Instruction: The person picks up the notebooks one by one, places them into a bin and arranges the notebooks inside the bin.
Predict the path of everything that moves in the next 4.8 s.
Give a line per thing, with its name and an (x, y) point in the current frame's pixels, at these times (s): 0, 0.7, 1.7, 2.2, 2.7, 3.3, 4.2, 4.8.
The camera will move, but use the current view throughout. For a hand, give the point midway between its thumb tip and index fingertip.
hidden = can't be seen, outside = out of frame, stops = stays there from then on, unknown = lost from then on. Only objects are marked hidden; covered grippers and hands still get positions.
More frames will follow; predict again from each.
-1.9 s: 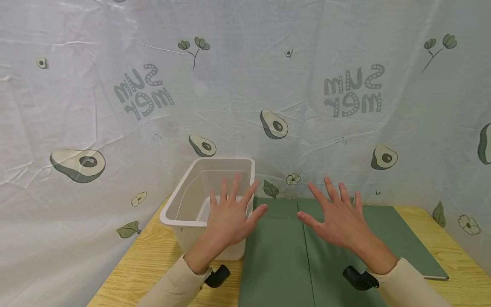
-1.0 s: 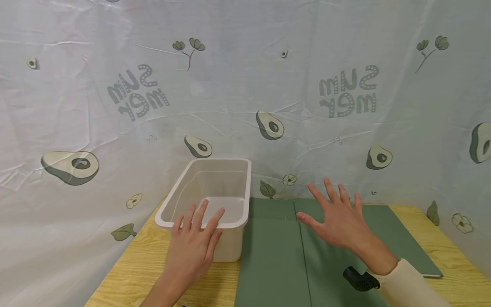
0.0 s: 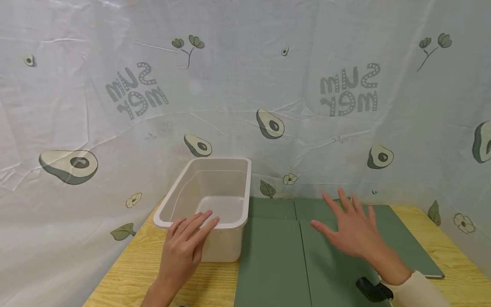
right hand: (310, 207) (314, 241) (317, 245) (317, 245) (324, 239) (348, 228) (354, 231) (356, 231)

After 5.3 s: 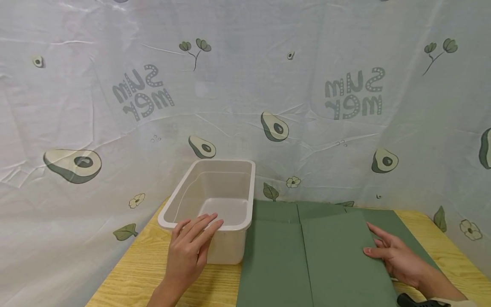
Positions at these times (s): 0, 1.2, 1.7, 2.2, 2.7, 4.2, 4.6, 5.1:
green notebook: (346, 258) (344, 234) (335, 226) (331, 218) (329, 211) (309, 187) (305, 183) (295, 178)
right hand: (361, 234) (364, 208) (357, 200) (356, 192) (354, 186) (334, 163) (330, 161) (317, 154)

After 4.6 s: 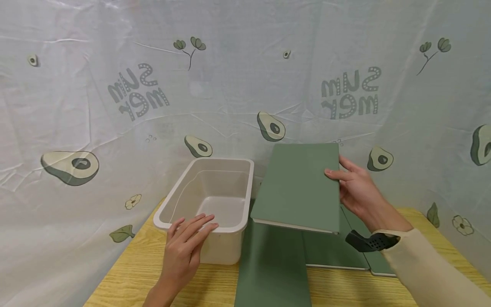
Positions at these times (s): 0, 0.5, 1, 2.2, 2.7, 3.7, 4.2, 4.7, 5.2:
green notebook: (301, 184) (290, 179) (283, 175) (254, 177) (246, 182) (227, 195) (219, 195) (221, 197) (225, 201)
right hand: (325, 161) (313, 155) (306, 152) (276, 153) (266, 160) (247, 172) (239, 175) (237, 177) (234, 183)

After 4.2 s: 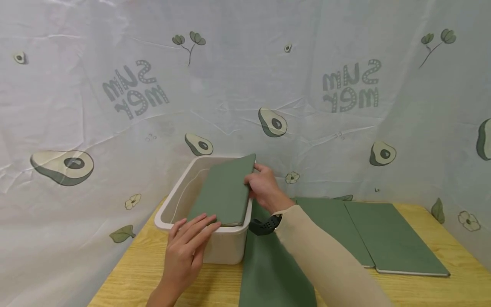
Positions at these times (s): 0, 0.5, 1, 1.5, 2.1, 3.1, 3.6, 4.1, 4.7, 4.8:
green notebook: (225, 192) (227, 194) (232, 197) (236, 210) (229, 209) (233, 206) stops
right hand: (242, 172) (240, 173) (238, 180) (225, 197) (227, 202) (235, 178) (266, 181) (285, 190) (286, 201) (285, 204)

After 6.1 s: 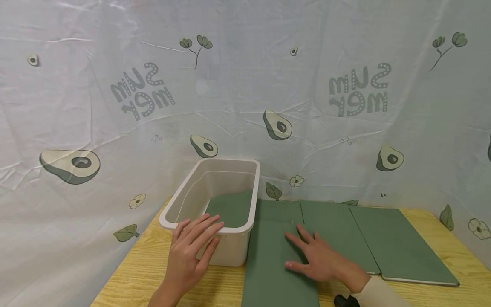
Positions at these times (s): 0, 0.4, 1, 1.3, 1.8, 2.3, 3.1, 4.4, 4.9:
green notebook: (281, 264) (281, 264) (281, 264) (281, 264) (281, 264) (279, 264) (279, 261) (288, 253) (291, 246)
right hand: (280, 247) (279, 251) (279, 252) (279, 251) (285, 229) (301, 230) (297, 228) (308, 224) (312, 211)

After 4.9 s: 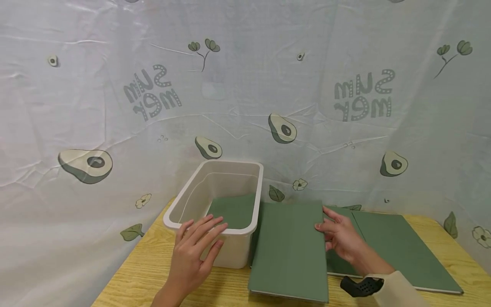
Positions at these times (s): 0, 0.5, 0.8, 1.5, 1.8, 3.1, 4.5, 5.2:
green notebook: (291, 247) (297, 232) (300, 225) (301, 207) (300, 202) (297, 176) (290, 162) (279, 166)
right hand: (314, 215) (320, 200) (325, 193) (329, 179) (328, 173) (323, 149) (316, 137) (304, 142)

